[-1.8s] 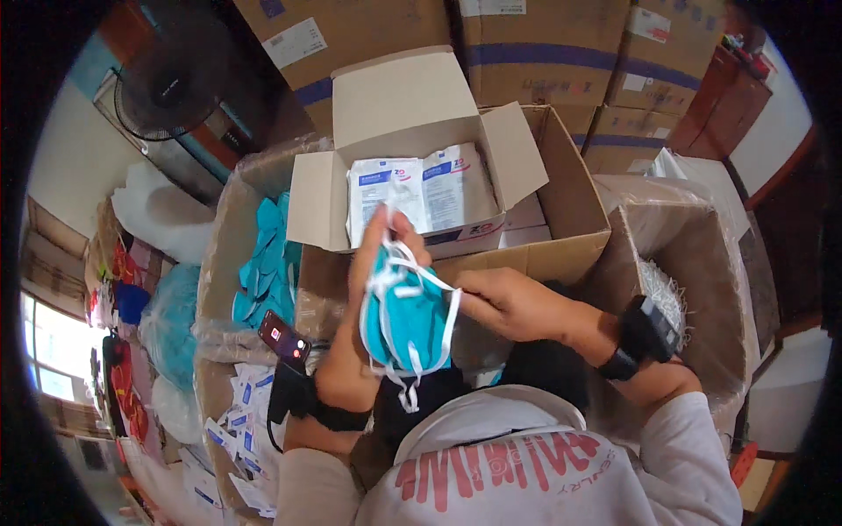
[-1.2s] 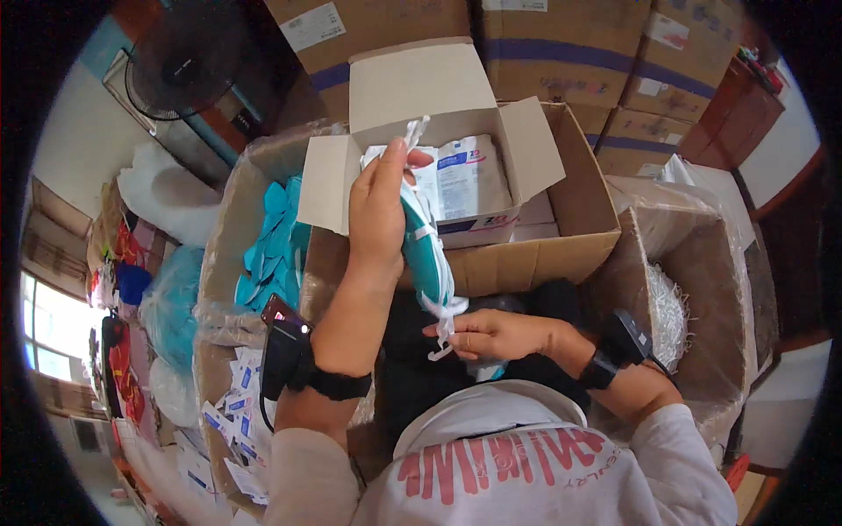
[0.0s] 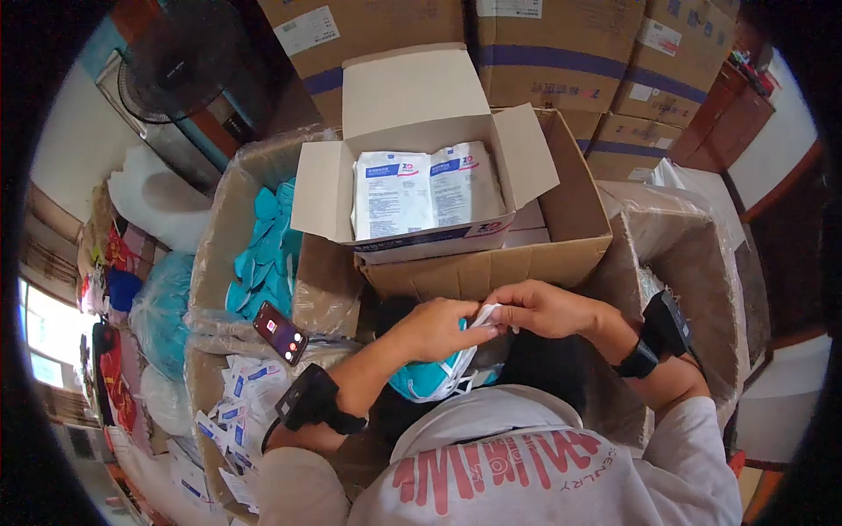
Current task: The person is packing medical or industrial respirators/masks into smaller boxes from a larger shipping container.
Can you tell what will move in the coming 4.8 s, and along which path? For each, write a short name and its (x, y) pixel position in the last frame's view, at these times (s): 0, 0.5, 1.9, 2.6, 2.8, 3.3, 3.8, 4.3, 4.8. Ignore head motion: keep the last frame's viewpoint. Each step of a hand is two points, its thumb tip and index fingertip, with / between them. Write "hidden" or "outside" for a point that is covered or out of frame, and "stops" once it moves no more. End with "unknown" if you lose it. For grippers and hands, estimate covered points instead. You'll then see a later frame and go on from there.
teal folded masks: (429, 371) (408, 381) (455, 400) (436, 374) (416, 352) (414, 338) (434, 338) (399, 307) (445, 319)
left hand: (490, 337)/(485, 321) (458, 347)/(445, 351) (449, 333)/(470, 339) (405, 318)/(421, 321) (373, 270)/(397, 272) (356, 264)/(383, 260) (381, 281)/(423, 265) (376, 239)/(376, 201) (443, 253)/(448, 240)
right hand: (492, 313)/(485, 323) (493, 332)/(501, 343) (466, 359)/(449, 353) (576, 372)/(571, 383) (532, 333)/(520, 340) (444, 366)/(433, 328) (456, 362)/(444, 334) (492, 338)/(492, 325) (456, 289)/(447, 309)

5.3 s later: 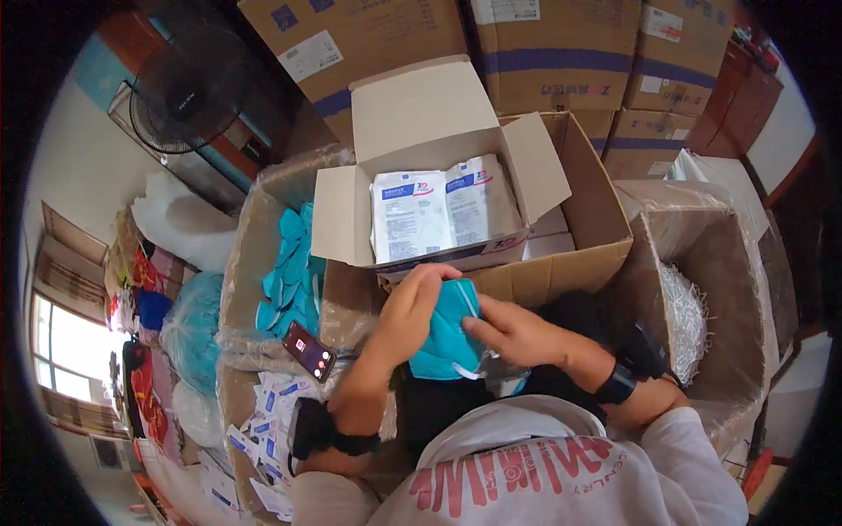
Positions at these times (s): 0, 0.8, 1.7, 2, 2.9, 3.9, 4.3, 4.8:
teal folded masks: (445, 334) (456, 330) (390, 225) (347, 206) (429, 204) (256, 250) hidden hidden
white elastic straps: hidden hidden hidden (431, 327) (382, 298) (719, 291) hidden hidden
left hand: (447, 278)/(448, 281) (450, 280)/(443, 280) (394, 184)/(393, 198) (306, 148)/(317, 165) (405, 178)/(417, 202) (214, 247)/(229, 254) (255, 203)/(253, 199) (451, 233)/(450, 228)
right hand: (467, 327)/(455, 308) (470, 318)/(472, 316) (374, 308)/(390, 310) (439, 309)/(434, 289) (399, 301)/(412, 285) (728, 286)/(733, 283) (652, 230)/(647, 222) (482, 181)/(493, 178)

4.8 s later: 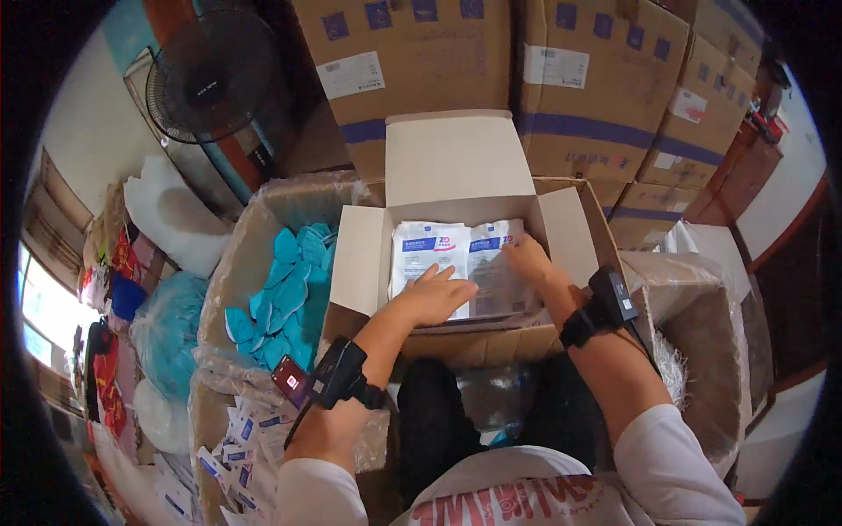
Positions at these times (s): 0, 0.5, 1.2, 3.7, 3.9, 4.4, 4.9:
white printed mask pouch: (501, 268) (494, 265) (540, 229) (476, 441) (475, 455) (447, 405) (497, 411)
teal folded masks: hidden hidden hidden hidden hidden (442, 381) (510, 399)
left hand: (474, 295)/(469, 287) (473, 304)/(465, 287) (453, 265)/(453, 259) (506, 419)/(497, 416) (502, 408)/(496, 411) (436, 346)/(437, 347) (481, 350)/(478, 352)
right hand: (504, 244)/(514, 242) (505, 251)/(512, 227) (563, 218)/(562, 203) (516, 432)/(525, 422) (518, 425)/(524, 415) (524, 476)/(532, 462) (522, 418)/(527, 411)

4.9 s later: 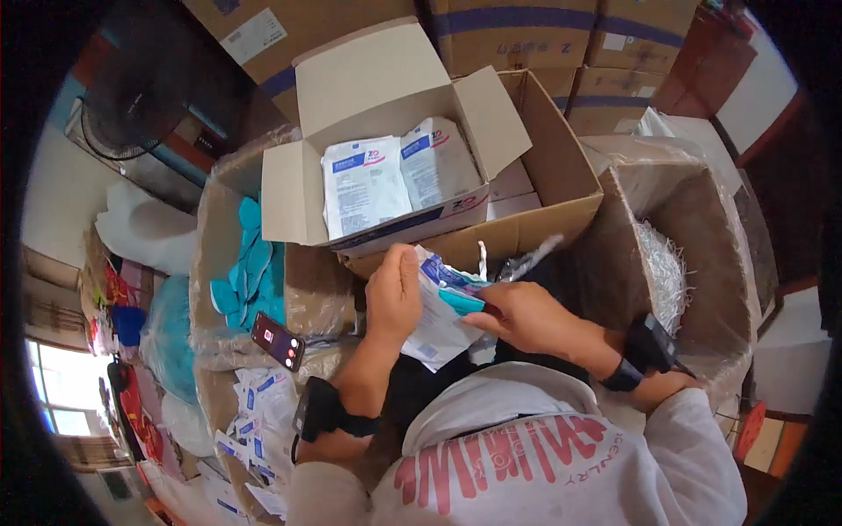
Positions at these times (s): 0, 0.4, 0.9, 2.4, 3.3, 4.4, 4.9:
white printed mask pouch: (438, 316) (439, 309) (432, 305) (283, 376) (243, 430) stops
teal folded masks: (460, 301) (530, 174) (531, 309) (597, 170) (484, 232) (490, 241) (489, 276)
left hand: (409, 251)/(414, 255) (388, 246)/(393, 247) (379, 250)/(385, 250) (163, 359)/(171, 342) (425, 239)/(437, 194) (467, 231)/(456, 203) (458, 234)/(474, 224)
right hand: (477, 322)/(485, 313) (582, 206)/(568, 204) (512, 285)/(502, 274) (627, 178)/(610, 173) (530, 261)/(510, 262) (522, 236)/(512, 204) (520, 269)/(520, 249)

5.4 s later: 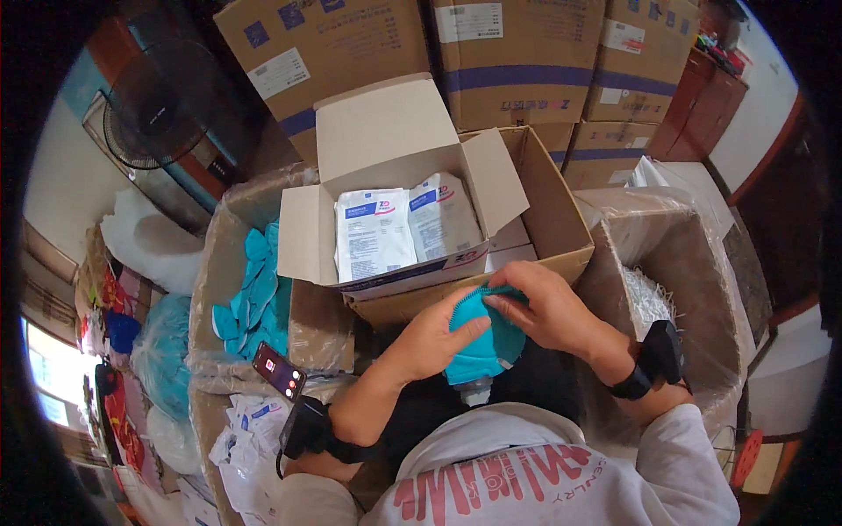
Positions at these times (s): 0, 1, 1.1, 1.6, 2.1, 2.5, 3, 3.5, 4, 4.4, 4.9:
teal folded masks: (482, 337) (479, 343) (469, 353) (384, 318) (452, 397) (414, 429) (452, 446) (436, 430) (440, 324) (398, 293) (338, 290)
left hand: (488, 323)/(487, 291) (480, 288)/(480, 268) (485, 284)/(484, 274) (380, 250)/(382, 260) (472, 343)/(484, 342) (472, 398)/(461, 394) (497, 428)/(481, 418) (501, 448)/(496, 444) (392, 241)/(400, 270) (336, 207)/(347, 234) (312, 222)/(322, 239)
right hand: (494, 303)/(498, 286) (481, 308)/(481, 291) (475, 313)/(474, 298) (518, 318)/(510, 336) (485, 316)/(474, 327) (482, 405)/(485, 393) (510, 413)/(512, 433) (609, 401)/(621, 412) (498, 285)/(486, 313) (454, 329)/(439, 377) (489, 323)/(482, 347)

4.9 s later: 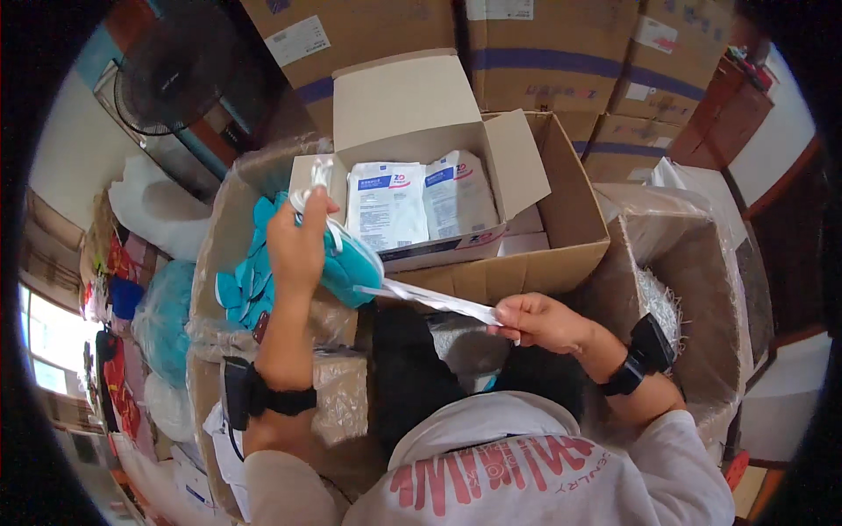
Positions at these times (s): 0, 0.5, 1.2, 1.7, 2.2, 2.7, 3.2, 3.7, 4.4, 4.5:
teal folded masks: (345, 263) (357, 312) (412, 421) (423, 422) (433, 424) (441, 426) (421, 411) (410, 374) (416, 311) (388, 294)
left hand: (323, 191)/(331, 209) (389, 261)/(380, 247) (468, 387)/(458, 389) (506, 423)/(507, 418) (510, 432)/(506, 428) (513, 434)/(507, 431) (475, 383)/(459, 370) (451, 327)/(440, 315) (396, 245)/(403, 267) (351, 235)/(363, 251)
right hand: (500, 310)/(491, 333) (493, 325)/(496, 334) (484, 384)/(485, 374) (546, 435)/(539, 433) (585, 434)/(592, 438) (606, 428)/(617, 437) (514, 346)/(506, 351) (463, 325)/(448, 308) (415, 368)/(426, 369) (415, 432)/(430, 422)

